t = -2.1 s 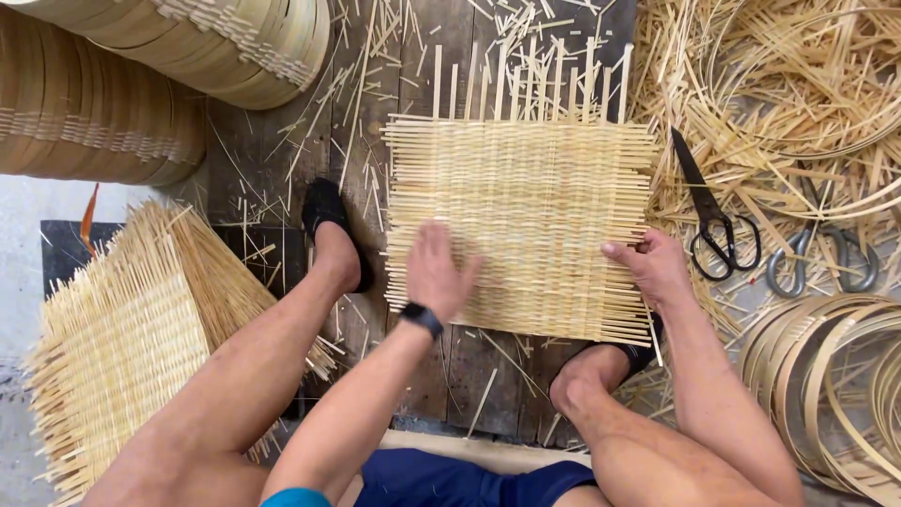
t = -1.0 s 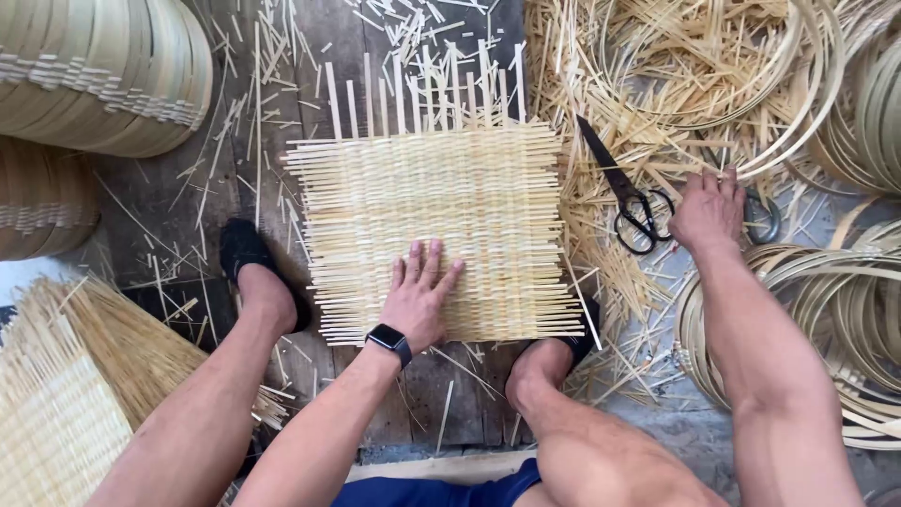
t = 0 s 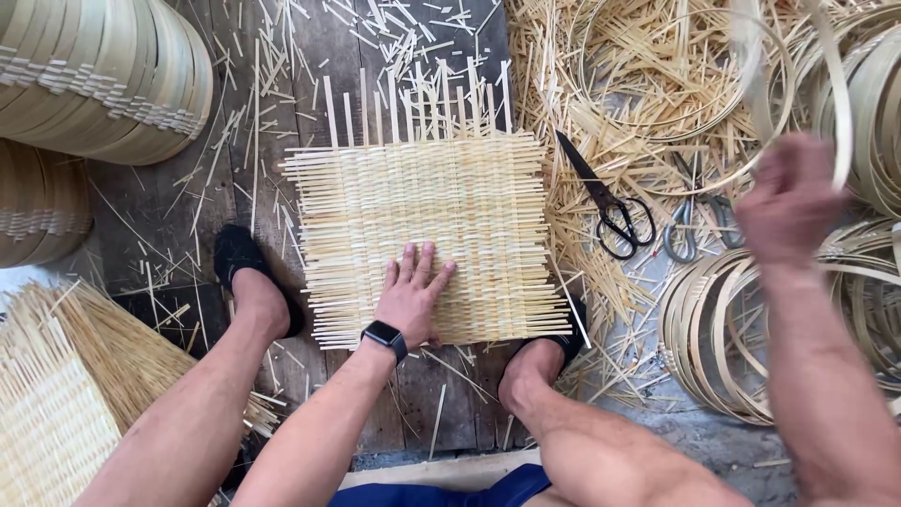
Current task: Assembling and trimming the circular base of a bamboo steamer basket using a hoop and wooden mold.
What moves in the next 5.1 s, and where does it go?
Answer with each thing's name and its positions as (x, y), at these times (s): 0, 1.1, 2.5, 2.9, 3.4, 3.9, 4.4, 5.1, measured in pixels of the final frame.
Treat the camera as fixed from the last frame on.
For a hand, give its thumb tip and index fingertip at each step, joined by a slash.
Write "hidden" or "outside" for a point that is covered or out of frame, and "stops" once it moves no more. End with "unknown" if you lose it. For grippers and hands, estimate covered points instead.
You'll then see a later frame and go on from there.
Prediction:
woven bamboo mat: (427, 239) (427, 239) (444, 218) stops
thin bamboo hoop: (795, 77) (386, 206) (431, 233) (429, 232) (437, 232) stops
left hand: (436, 345)/(452, 260) (302, 175)/(327, 196) (358, 237)/(318, 239) (363, 241)/(345, 237) (364, 241)/(343, 234) (365, 245)/(318, 224) (369, 238)/(356, 231) (361, 241)/(353, 237)
right hand: (781, 155)/(770, 158) (577, 121)/(561, 101) (525, 218)/(536, 214) (529, 218)/(535, 216) (530, 220)/(538, 216) (536, 220)/(571, 196) (534, 221)/(542, 219) (531, 221)/(542, 216)

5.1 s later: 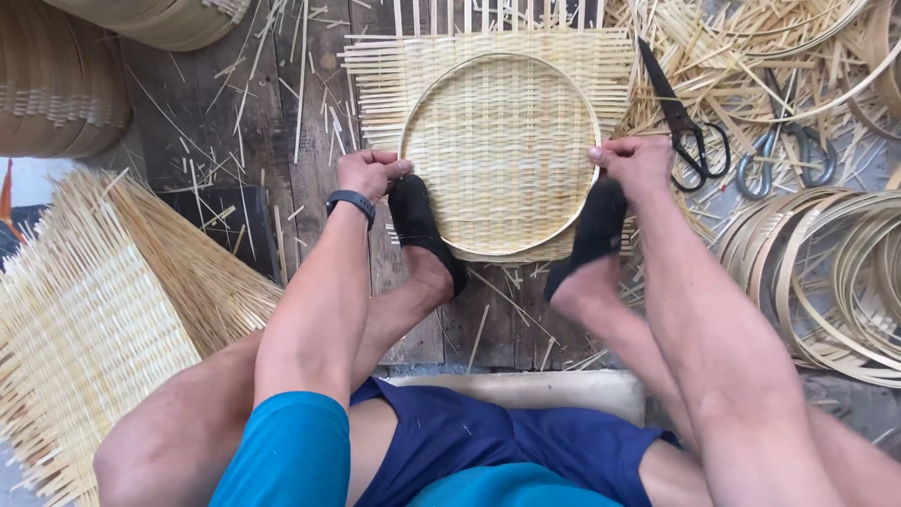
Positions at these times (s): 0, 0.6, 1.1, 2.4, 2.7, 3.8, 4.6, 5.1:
woven bamboo mat: (494, 148) (497, 130) (511, 133) (498, 152) (503, 161) (503, 150) (514, 110) (485, 170)
thin bamboo hoop: (500, 155) (503, 158) (509, 152) (500, 162) (502, 167) (503, 151) (513, 128) (484, 173)
round wooden mold: hidden hidden hidden hidden hidden hidden (523, 109) (486, 169)
left hand: (405, 163)/(396, 158) (491, 63)/(483, 30) (497, 42)/(495, 38) (493, 47)/(478, 78) (498, 46)/(482, 76) (382, 125)/(381, 136) (363, 70)/(384, 53) (380, 161)/(392, 171)
right hand: (593, 153)/(605, 148) (452, 242)/(465, 177) (459, 240)/(467, 176) (538, 65)/(530, 51) (550, 57)/(541, 62) (790, 151)/(794, 138) (691, 87)/(650, 86) (586, 153)/(586, 180)

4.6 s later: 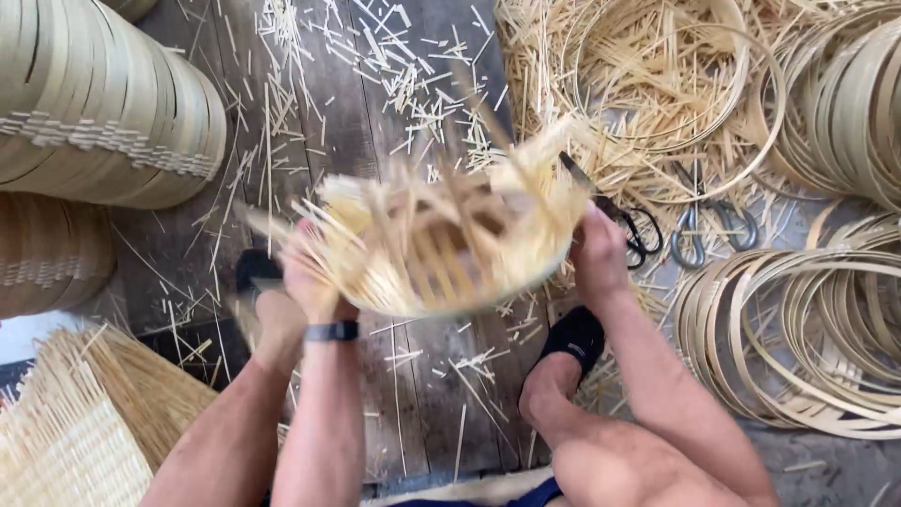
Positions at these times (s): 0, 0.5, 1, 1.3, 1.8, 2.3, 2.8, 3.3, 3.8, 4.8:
woven bamboo mat: (443, 239) (450, 265) (446, 253) (448, 235) (444, 245) (447, 256) (453, 251) (457, 257) stops
round wooden mold: (450, 239) (450, 264) (446, 249) (448, 233) (444, 242) (447, 254) (453, 249) (456, 254) (454, 259) (454, 263)
black scissors: (622, 218) (622, 218) (600, 192) (604, 196) (608, 230) (544, 225) (535, 210) (531, 205) (530, 206) (523, 206)
left hand: (305, 230)/(321, 213) (354, 270)/(368, 275) (468, 292)/(451, 195) (474, 292)/(456, 196) (472, 294)/(461, 195) (491, 258)/(430, 215) (495, 265)/(439, 213) (493, 287)/(456, 218) (475, 302)/(474, 229) (464, 292)/(489, 259)
right hand: (592, 203)/(561, 201) (535, 243)/(542, 265) (610, 232)/(635, 200) (613, 240)/(625, 231) (597, 249)/(626, 243) (562, 242)/(583, 223) (548, 233)/(572, 211) (550, 221)/(569, 207) (549, 225)/(565, 204) (539, 233)/(560, 201)

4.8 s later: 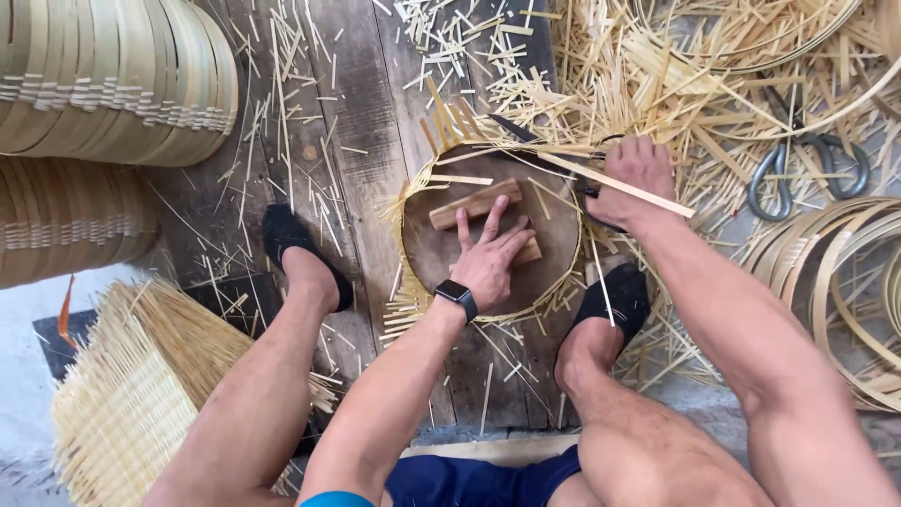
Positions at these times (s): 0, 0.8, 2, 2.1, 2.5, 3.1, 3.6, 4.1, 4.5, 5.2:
black scissors: (574, 166) (598, 181) (577, 163) (561, 168) (592, 164) (579, 168) (578, 171) (571, 169) (618, 150) (660, 180)
left hand: (500, 265)/(529, 229) (522, 266)/(493, 214) (527, 269)/(486, 189) (526, 271)/(487, 189) (510, 271)/(494, 200) (495, 280)/(516, 229) (488, 286)/(523, 250) (478, 294)/(512, 274) (460, 305)/(492, 287) (534, 162)/(528, 146)
right hand: (592, 198)/(620, 160) (634, 196)/(644, 184) (605, 195)/(640, 166) (591, 173)/(612, 120) (616, 194)/(646, 154) (600, 202)/(627, 167) (602, 203)/(630, 168) (606, 183)/(623, 159) (658, 174)/(679, 178) (564, 256)/(570, 250)

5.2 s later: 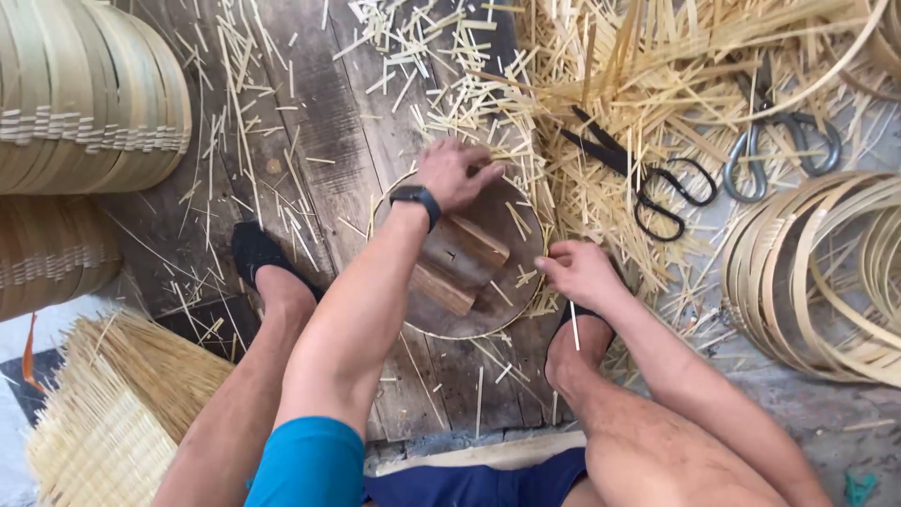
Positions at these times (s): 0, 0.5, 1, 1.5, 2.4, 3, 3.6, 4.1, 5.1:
woven bamboo mat: (459, 251) (454, 253) (447, 259) (445, 265) (457, 234) (457, 235) (448, 233) (399, 205) (389, 206)
thin bamboo hoop: (459, 251) (454, 253) (447, 259) (445, 265) (457, 234) (457, 235) (448, 233) (407, 210) (389, 206)
round wooden mold: (459, 253) (455, 255) (445, 259) (444, 265) (455, 235) (454, 237) (444, 235) (408, 234) (525, 299)
left hand: (498, 171)/(492, 155) (505, 178)/(494, 172) (373, 213)/(369, 209) (358, 252)/(350, 257) (441, 315)/(431, 320) (439, 308)/(430, 315) (427, 304)/(419, 310) (384, 298)/(344, 255) (398, 284)/(396, 271)
right hand: (538, 264)/(544, 256) (535, 255)/(545, 260) (563, 225)/(567, 221) (519, 285)/(535, 278) (537, 259)/(547, 260) (545, 273)/(549, 284) (553, 243)/(561, 221) (412, 266)/(434, 216) (610, 311)/(600, 270)

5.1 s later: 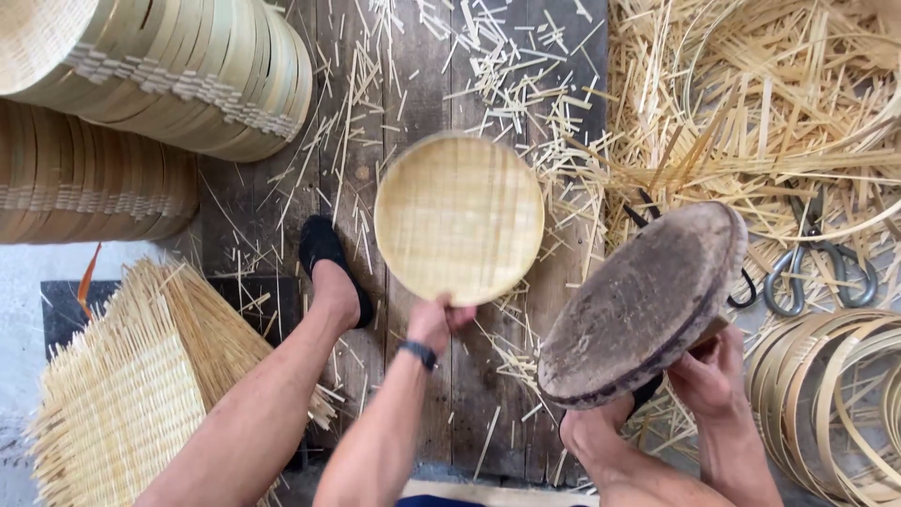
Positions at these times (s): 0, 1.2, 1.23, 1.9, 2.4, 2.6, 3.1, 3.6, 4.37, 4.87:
round wooden mold: (643, 303) (469, 299) (469, 299) hidden hidden hidden hidden hidden hidden hidden
woven bamboo mat: (120, 394) (65, 451) (62, 454) (493, 266) (501, 265) stops
thin bamboo hoop: (805, 130) (805, 130) (805, 130) (805, 130) (805, 130) (805, 130) (805, 130) (805, 130) outside hidden
left hand: (444, 291)/(442, 280) (291, 300)/(293, 237) (291, 307)/(295, 243) (506, 378)/(525, 343) (446, 288)/(414, 260) (449, 286)/(421, 259) (495, 354)/(522, 280) (486, 354)/(515, 277) (493, 358)/(520, 277) (502, 369)/(521, 284)
right hand: (673, 351)/(670, 313) (538, 351)/(532, 367) (538, 348)/(533, 364) (594, 282)/(594, 278) (597, 278)/(602, 263) (602, 273)/(607, 259) (628, 268)/(632, 262) (767, 256)/(775, 245) (826, 223)/(810, 236) unknown

